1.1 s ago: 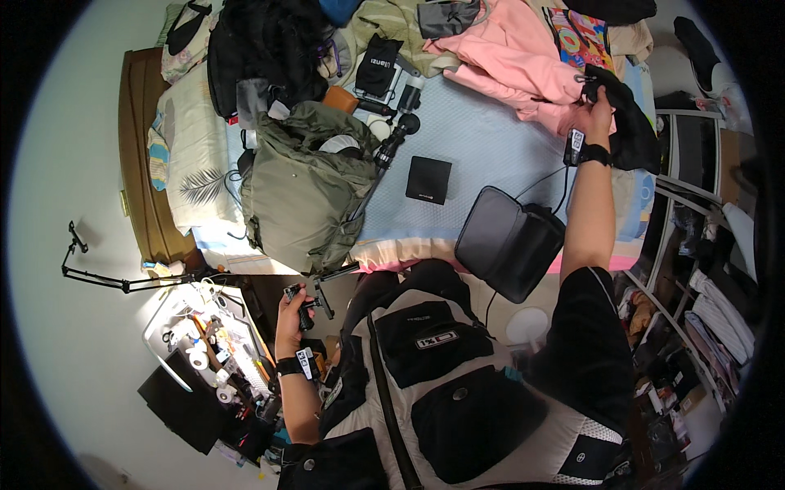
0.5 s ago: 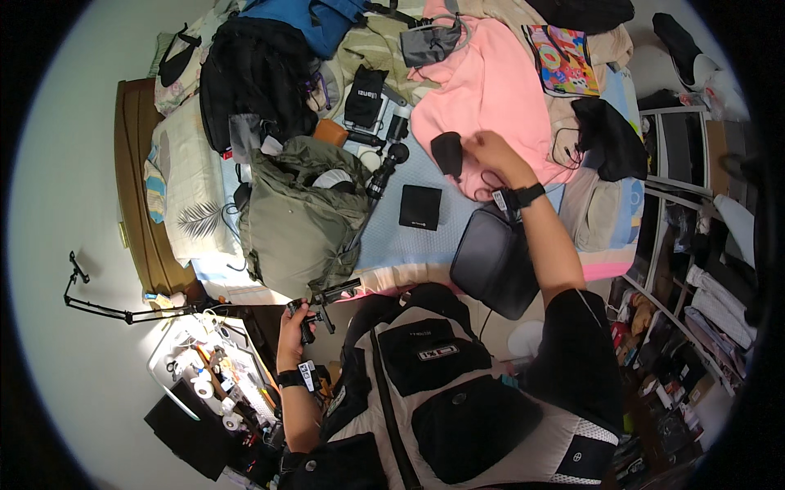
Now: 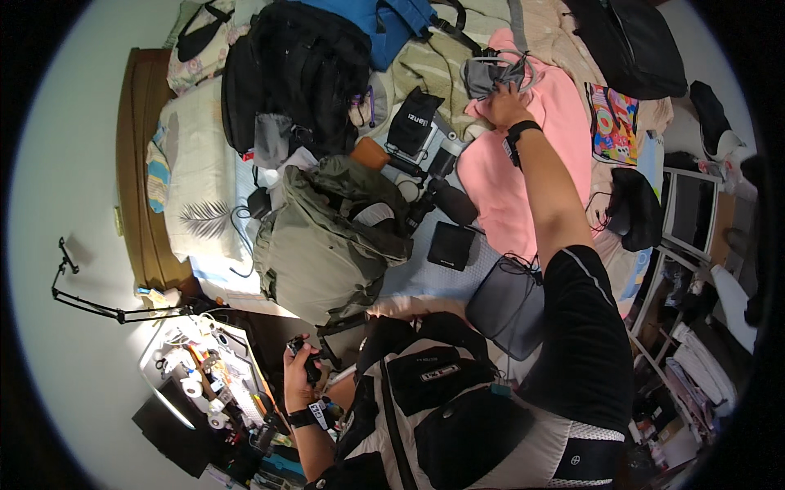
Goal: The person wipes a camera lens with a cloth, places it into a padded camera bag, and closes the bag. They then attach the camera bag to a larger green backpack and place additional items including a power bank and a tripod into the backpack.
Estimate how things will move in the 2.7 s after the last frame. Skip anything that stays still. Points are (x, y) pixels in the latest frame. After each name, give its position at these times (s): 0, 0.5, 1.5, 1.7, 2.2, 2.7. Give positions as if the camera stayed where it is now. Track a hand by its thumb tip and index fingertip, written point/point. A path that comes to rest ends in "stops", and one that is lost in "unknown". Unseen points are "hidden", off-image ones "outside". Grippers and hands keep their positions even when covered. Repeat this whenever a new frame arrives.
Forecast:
black camera mount with grip: (319, 347) (331, 311) (321, 325) (317, 321) (285, 349) (317, 358)
gray pouch with straps: (493, 76) (498, 89) (488, 94) stops
olive green backpack: (329, 239) (329, 239) (329, 239) (329, 239) (320, 257) (331, 280)
left hand: (306, 344)/(305, 335) (316, 309)/(317, 300) (306, 327)/(307, 318) (301, 324)/(302, 313) (284, 353)/(275, 307) (309, 359)/(324, 340)
right hand: (489, 98)/(494, 93) (500, 118)/(502, 98) (367, 188)/(372, 190) (343, 257)/(353, 239) (330, 326)/(325, 317) (340, 371)/(334, 362)

